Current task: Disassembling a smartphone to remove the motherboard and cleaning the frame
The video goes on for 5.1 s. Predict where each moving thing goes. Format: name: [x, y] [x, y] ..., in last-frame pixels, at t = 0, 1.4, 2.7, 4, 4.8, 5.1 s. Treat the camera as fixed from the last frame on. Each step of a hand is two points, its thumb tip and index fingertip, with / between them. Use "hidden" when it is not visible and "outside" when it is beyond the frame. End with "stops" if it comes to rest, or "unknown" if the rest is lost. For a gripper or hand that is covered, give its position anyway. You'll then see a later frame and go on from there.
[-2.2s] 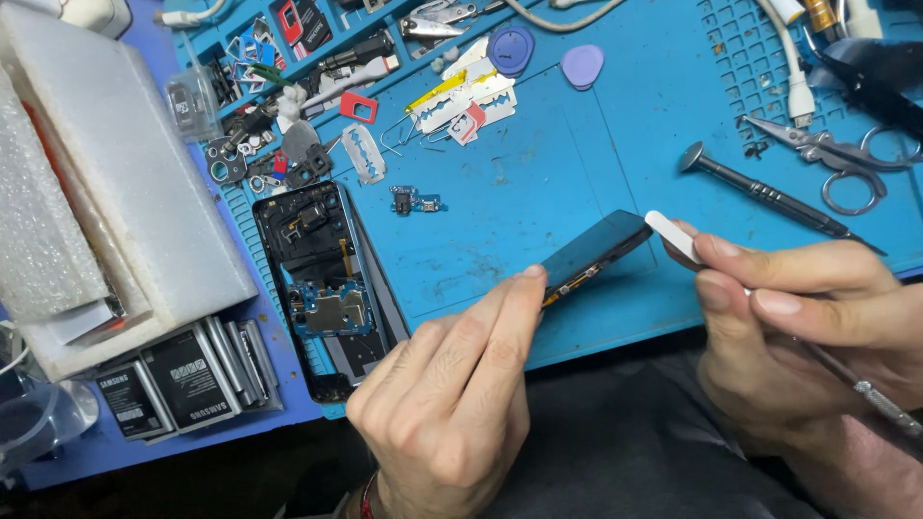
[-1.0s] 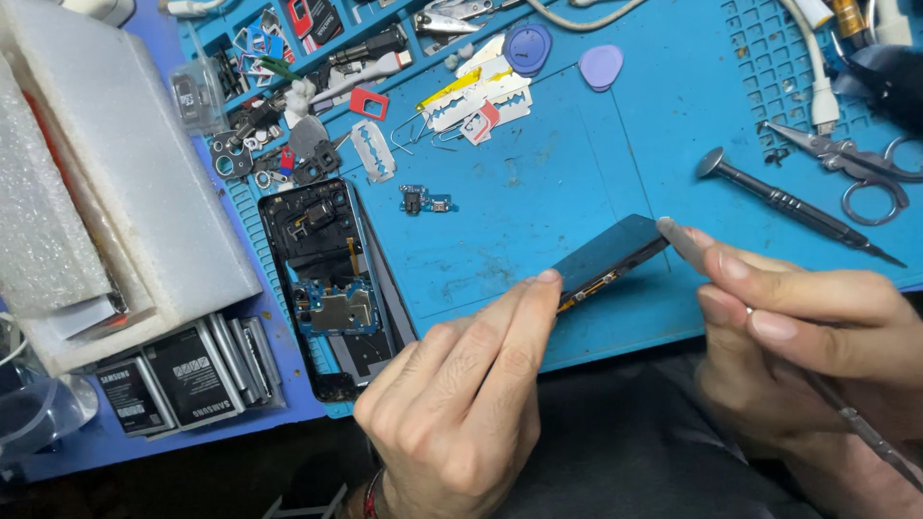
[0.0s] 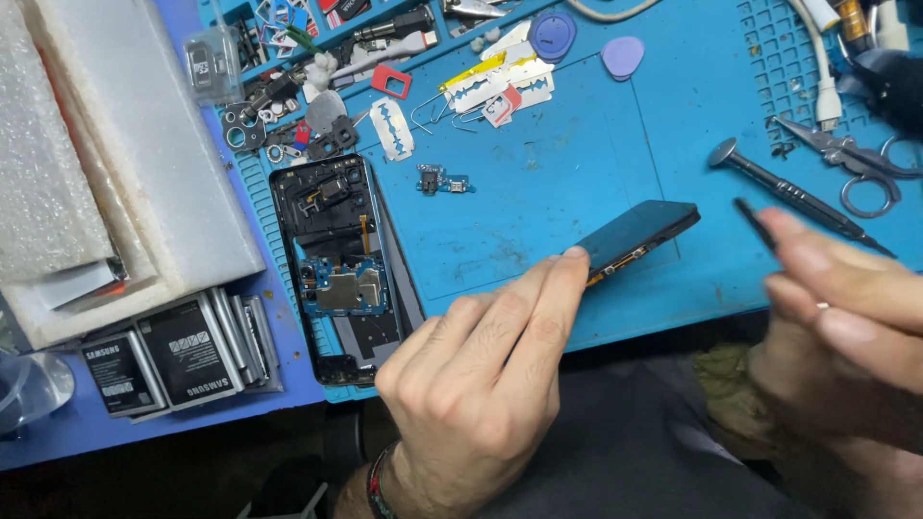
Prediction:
black smartphone screen and frame assembly: [617, 251] [598, 295] [587, 290] [572, 297] [573, 279] [570, 280]
metal pry tool with flat blade: [851, 342] [798, 298] [732, 378] [767, 385] [742, 418] [914, 152]
left hand: [530, 295]/[576, 253] [529, 326]/[566, 280] [527, 322]/[563, 286] [541, 307]/[552, 298] [565, 306]/[525, 324] [566, 309]/[523, 326]
right hand: [819, 327]/[794, 266] [752, 299]/[743, 236] [674, 375]/[680, 343] [651, 315]/[688, 343] [655, 364]/[693, 377] [867, 149]/[818, 165]

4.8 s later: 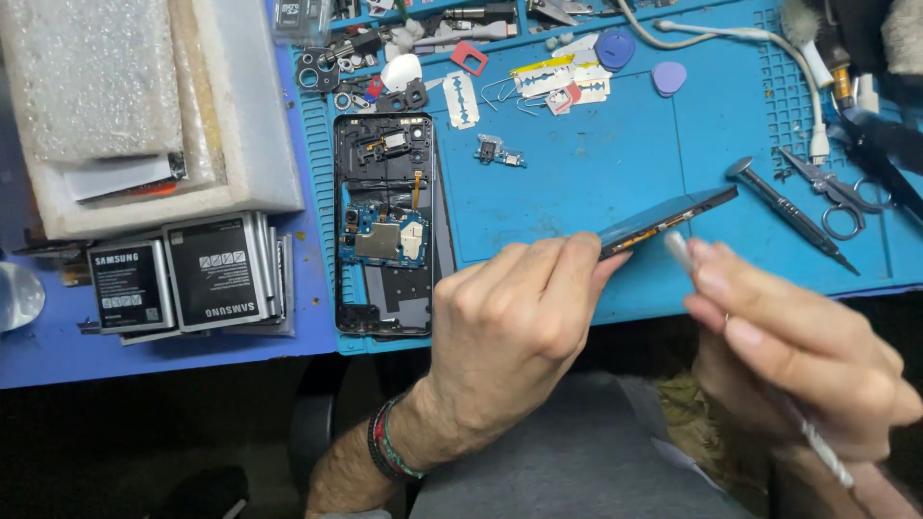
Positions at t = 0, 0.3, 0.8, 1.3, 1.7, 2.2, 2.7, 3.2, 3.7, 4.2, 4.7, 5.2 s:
black smartphone screen and frame assembly: [635, 232] [633, 232] [624, 226] [618, 230] [614, 237] [617, 247] [619, 251] [607, 253] [607, 244] [615, 250] [610, 255] [614, 261]
metal pry tool with flat blade: [761, 363] [882, 184] [810, 207] [812, 201] [806, 213] [804, 261] [805, 264] [802, 260] [806, 285] [774, 333] [717, 337] [699, 344]
left hand: [626, 254]/[580, 273] [627, 255]/[579, 275] [622, 251]/[572, 273] [620, 249]/[571, 275] [623, 255]/[570, 289] [622, 266]/[571, 291] [623, 270]/[573, 294] [594, 279]/[564, 250] [556, 294]/[531, 275] [568, 301]/[552, 274] [558, 308]/[548, 279] [564, 309]/[549, 279]
right hand: [682, 325]/[726, 325] [849, 178]/[808, 191] [778, 199]/[805, 192] [767, 181]/[742, 199] [746, 193]/[711, 212] [688, 242]/[708, 250] [691, 246]/[710, 254] [691, 240]/[737, 244] [747, 249]/[752, 219] [732, 265]/[762, 296] [675, 299]/[687, 310] [643, 352]/[666, 325]

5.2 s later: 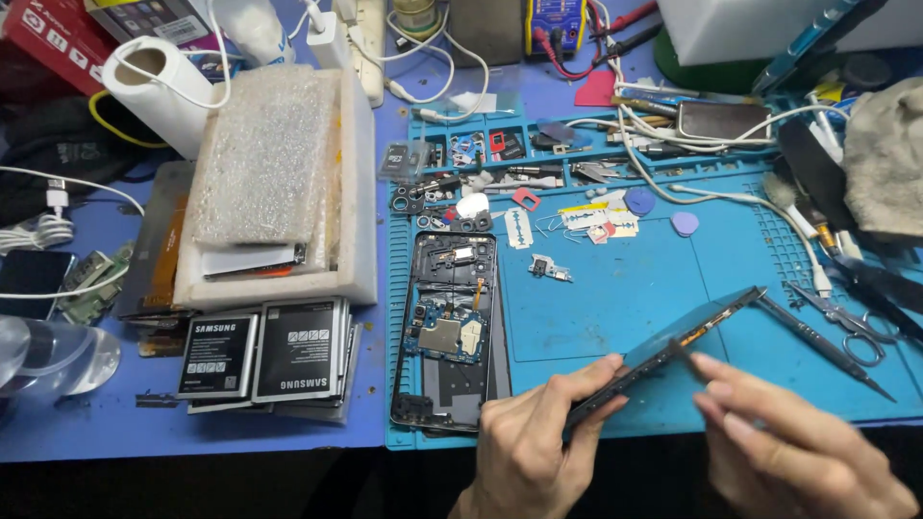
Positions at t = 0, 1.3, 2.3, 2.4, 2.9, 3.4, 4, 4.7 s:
metal pry tool with flat blade: [756, 432] [762, 419] [809, 427] [798, 418] [708, 452] [718, 455] [708, 470] [745, 465]
right hand: [701, 445]/[722, 411] [705, 420]/[739, 410] [786, 459]/[778, 388] [756, 423]/[776, 394] [670, 500]/[672, 441] [682, 492]/[686, 444] [670, 490]/[676, 442] [702, 465]/[698, 387]

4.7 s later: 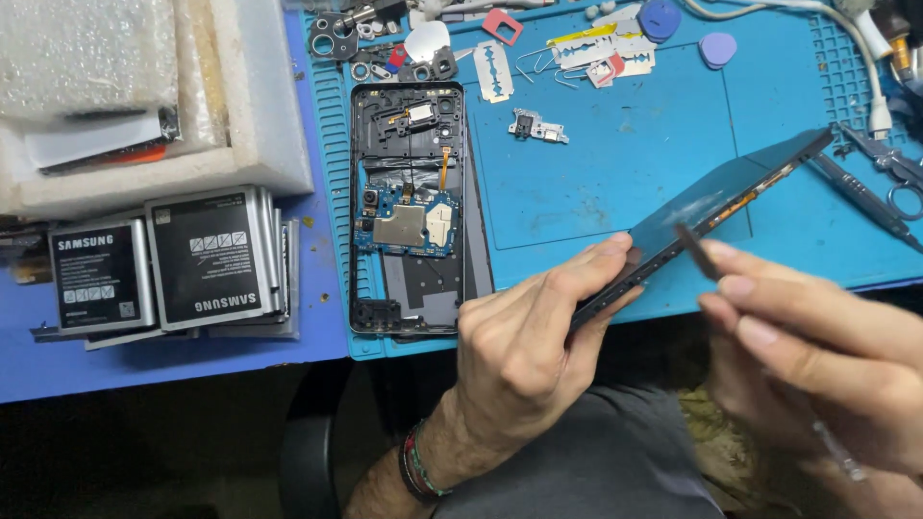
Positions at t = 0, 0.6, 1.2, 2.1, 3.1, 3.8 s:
black smartphone screen and frame assembly: [697, 222] [694, 214] [685, 215] [668, 220] [701, 206] outside
metal pry tool with flat blade: [770, 353] [755, 363] [697, 385] [673, 414] [910, 304] outside
left hand: [627, 284]/[617, 253] [625, 283]/[616, 246] [615, 283]/[607, 242] [626, 287]/[526, 204] [641, 293]/[562, 223] [909, 213]/outside
right hand: [717, 355]/[720, 270] [699, 344]/[702, 289] [664, 406]/[673, 352] [634, 408]/[642, 342] [874, 286]/[887, 272] outside

